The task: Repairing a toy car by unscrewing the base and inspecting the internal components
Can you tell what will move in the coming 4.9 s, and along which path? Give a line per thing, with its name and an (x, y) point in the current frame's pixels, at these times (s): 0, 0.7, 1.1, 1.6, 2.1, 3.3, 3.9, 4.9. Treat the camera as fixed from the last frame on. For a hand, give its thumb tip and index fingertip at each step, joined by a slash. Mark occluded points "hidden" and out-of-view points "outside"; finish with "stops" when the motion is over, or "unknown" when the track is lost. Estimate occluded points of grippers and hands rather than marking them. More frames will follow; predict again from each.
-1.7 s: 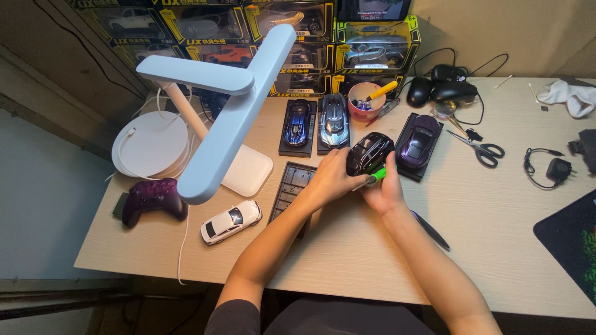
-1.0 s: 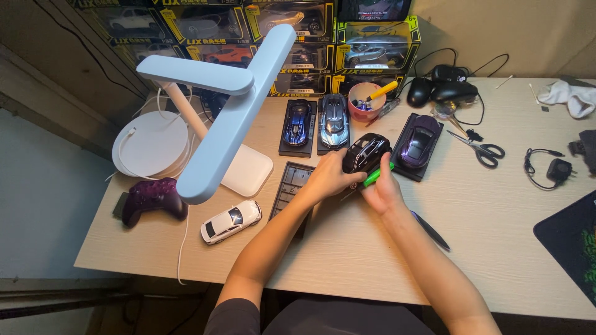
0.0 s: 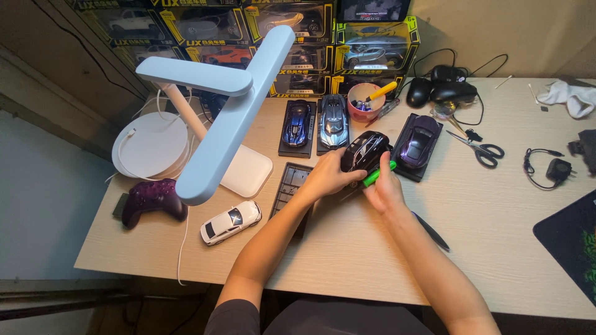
black toy car: (365, 153) (364, 153) (362, 154) (360, 155) (362, 152) (358, 160) (360, 166) (356, 168)
green-handled screwdriver: (367, 181) (367, 182) (367, 185) (369, 186) (374, 186) (382, 192) (386, 191) (404, 185)
left hand: (368, 177)/(347, 153) (366, 178)/(346, 152) (361, 178)/(345, 152) (360, 177)/(341, 152) (360, 175)/(345, 149) (355, 186)/(334, 161) (358, 192)/(340, 168) (356, 191)/(342, 173)
right hand: (389, 152)/(366, 151) (388, 151)/(369, 155) (381, 152)/(369, 162) (372, 156)/(366, 161) (377, 153)/(372, 157) (366, 168)/(365, 168) (366, 174)/(376, 162) (388, 161)/(391, 154)

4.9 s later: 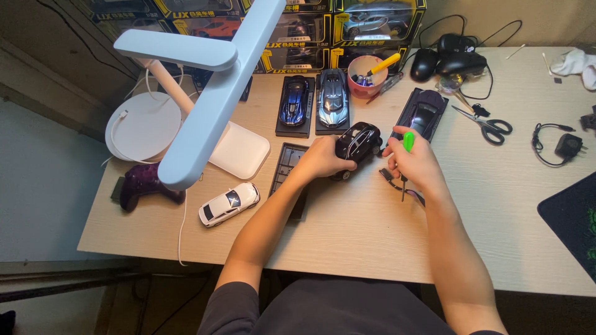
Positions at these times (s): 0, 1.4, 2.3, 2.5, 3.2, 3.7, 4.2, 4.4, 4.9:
black toy car: (357, 146) (337, 136) (330, 129) (334, 130) (328, 132) (325, 134) (335, 136) stops
green-handled screwdriver: (406, 163) (368, 176) (353, 174) (359, 167) (354, 165) (349, 171) (353, 177) (353, 175) (357, 174)
left hand: (356, 170)/(342, 152) (334, 134)/(345, 143) (343, 132)/(336, 134) (342, 139)/(331, 133) (341, 140)/(328, 137) (339, 141)/(326, 137) (348, 150)/(328, 139) (348, 147)/(328, 139) (352, 151)/(331, 139)
right hand: (391, 138)/(394, 131) (342, 171)/(340, 160) (346, 171)/(344, 155) (348, 164)/(348, 145) (346, 165)/(346, 135) (344, 171)/(344, 144) (344, 178)/(346, 164) (344, 179)/(347, 166) (349, 178)/(349, 167)

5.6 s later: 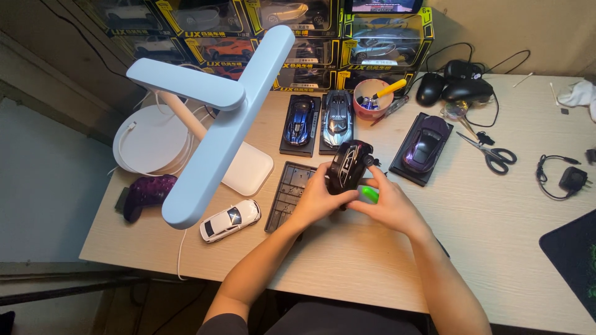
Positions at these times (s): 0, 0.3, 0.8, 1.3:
black toy car: (348, 169) (355, 179) (357, 183) (349, 175)
green-handled screwdriver: (369, 195) (378, 192) (381, 190) (395, 183)
left hand: (357, 195)/(337, 166) (356, 204)/(338, 172) (354, 209)/(338, 178) (355, 195)/(331, 171)
right hand: (348, 206)/(364, 166) (364, 201)/(377, 167) (366, 191)/(376, 169) (381, 180)/(385, 171)

